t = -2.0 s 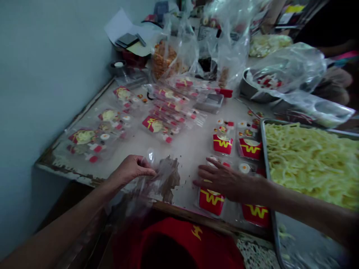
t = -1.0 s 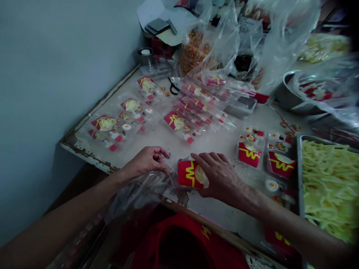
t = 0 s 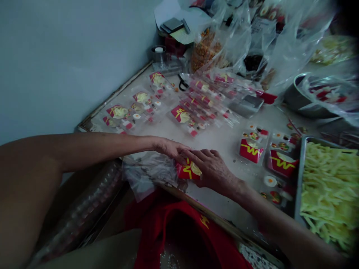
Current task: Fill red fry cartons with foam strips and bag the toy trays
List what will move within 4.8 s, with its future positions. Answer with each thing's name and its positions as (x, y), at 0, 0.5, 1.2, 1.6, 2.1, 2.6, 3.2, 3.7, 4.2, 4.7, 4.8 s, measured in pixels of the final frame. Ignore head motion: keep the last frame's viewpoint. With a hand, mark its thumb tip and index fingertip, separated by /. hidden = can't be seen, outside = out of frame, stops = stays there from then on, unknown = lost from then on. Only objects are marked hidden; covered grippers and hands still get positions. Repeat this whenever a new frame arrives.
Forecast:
toy tray with red fry carton: (196, 170) (193, 161) (190, 161) (192, 163) (192, 161) (192, 162) (194, 162) (195, 162) (188, 157) (179, 153) (179, 158)
clear plastic sleeve bag: (154, 170) (163, 144) (165, 137) (164, 136) (163, 135) (165, 137) (171, 145) (178, 152) (185, 156) (179, 154) (180, 160)
left hand: (188, 166)/(195, 161) (176, 164)/(177, 157) (173, 156)/(175, 157) (174, 155)/(175, 155) (169, 152)/(171, 152) (176, 147)/(176, 141) (177, 152)/(180, 150) (185, 152)/(187, 153) (186, 157)/(187, 157) (200, 178)/(201, 173) (192, 182)/(191, 157)
right hand: (198, 177)/(185, 152) (188, 170)/(190, 147) (184, 173)/(190, 149) (184, 171)/(189, 149) (182, 170)/(178, 155) (189, 179)/(195, 151) (196, 183)/(206, 160) (201, 182)/(207, 158) (208, 174)/(217, 158) (201, 168)/(198, 179) (200, 165)/(198, 175)

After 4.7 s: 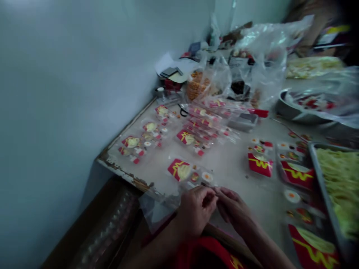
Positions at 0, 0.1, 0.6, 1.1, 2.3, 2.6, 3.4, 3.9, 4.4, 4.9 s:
toy tray with red fry carton: (190, 174) (190, 180) (166, 147) (150, 125) stops
toy tray with red fry carton: (307, 232) (307, 232) (307, 232) (307, 232) (262, 208) (262, 205) (241, 166) (231, 174) (227, 181) (223, 180)
clear plastic sleeve bag: (190, 176) (191, 181) (166, 148) (150, 126) stops
clear plastic sleeve bag: hidden hidden (169, 196) (169, 196) (176, 192) (186, 183) (191, 185) (192, 184) (184, 181) (180, 185)
left hand: (214, 199)/(214, 193) (206, 203)/(201, 177) unknown
right hand: (212, 187)/(212, 200) (212, 184)/(212, 196) (192, 152)/(191, 150) (312, 258)/(306, 255) (264, 218)/(244, 185) (259, 215)/(246, 180) (233, 173)/(233, 145) (222, 180)/(222, 153) (217, 192)/(218, 163) (213, 188)/(215, 162)

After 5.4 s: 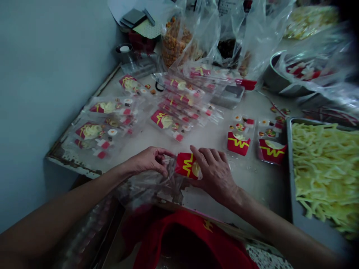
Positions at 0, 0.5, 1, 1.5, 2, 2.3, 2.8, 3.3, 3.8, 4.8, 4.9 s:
toy tray with red fry carton: (198, 167) (198, 173) (198, 174) (197, 182) (190, 189) (185, 187) (191, 186) (190, 185) (188, 188) (164, 174) (158, 178)
clear plastic sleeve bag: (151, 184) (148, 186) (149, 187) (145, 187) (149, 189) (151, 178) (170, 176) (173, 181) (180, 185) (166, 176) (159, 179)
left hand: (168, 177)/(175, 157) (166, 179)/(170, 164) (169, 178)/(173, 160) (170, 176)/(174, 167) (178, 174)/(194, 146) (164, 171)/(165, 156) (177, 163)/(174, 155) (171, 173)/(172, 170) (172, 177)/(173, 180) (182, 184)/(187, 186) (185, 187)/(189, 190)
right hand: (187, 176)/(191, 148) (189, 189)/(190, 157) (189, 186)/(189, 155) (192, 191)/(183, 162) (179, 194)/(180, 165) (181, 195)/(188, 164) (198, 201)/(205, 181) (198, 200)/(203, 182) (194, 201)/(198, 182) (190, 185)/(192, 191) (186, 185)/(189, 191)

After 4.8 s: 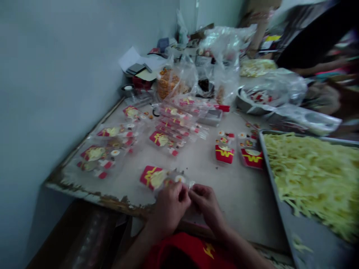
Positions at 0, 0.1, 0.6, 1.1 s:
toy tray with red fry carton: (163, 181) (158, 185) (142, 174) (148, 170)
clear plastic sleeve bag: (164, 182) (159, 186) (143, 175) (148, 171)
left hand: (179, 192)/(183, 194) (182, 195)/(186, 197) (182, 181)/(179, 177) (192, 159)/(193, 156)
right hand: (186, 191)/(189, 198) (182, 191)/(186, 199) (228, 199)/(221, 195) (258, 153)/(250, 149)

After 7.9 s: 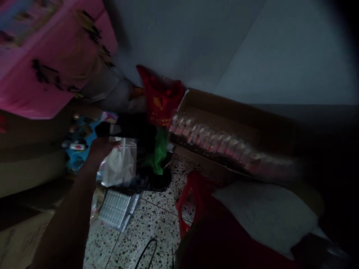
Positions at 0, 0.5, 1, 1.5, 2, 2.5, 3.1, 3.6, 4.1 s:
string-tied bundle of plastic bags: hidden (176, 200) outside hidden hidden hidden hidden hidden hidden

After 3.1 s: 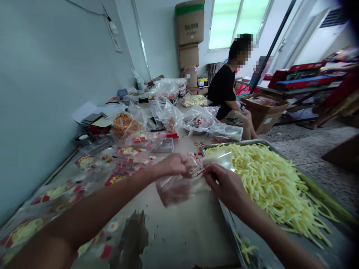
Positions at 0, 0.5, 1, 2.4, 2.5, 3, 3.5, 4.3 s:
string-tied bundle of plastic bags: (194, 173) (203, 134) (192, 144) (192, 147) (192, 147) (191, 148) (190, 146) (188, 150)
loose bunch of clear plastic bags: hidden hidden hidden hidden hidden (188, 141) (168, 136) (155, 235)
left hand: (190, 177)/(187, 175) (198, 136)/(198, 133) (186, 136)/(188, 134) (184, 150)/(184, 141) (184, 150)/(184, 142) (190, 143)/(186, 141) (164, 135)/(160, 135) (158, 199)/(154, 203)
right hand: (207, 174)/(206, 177) (208, 135)/(207, 136) (200, 139)/(200, 140) (201, 145)/(201, 141) (201, 146)/(202, 141) (201, 146)/(202, 141) (197, 138)/(199, 138) (174, 209)/(181, 211)

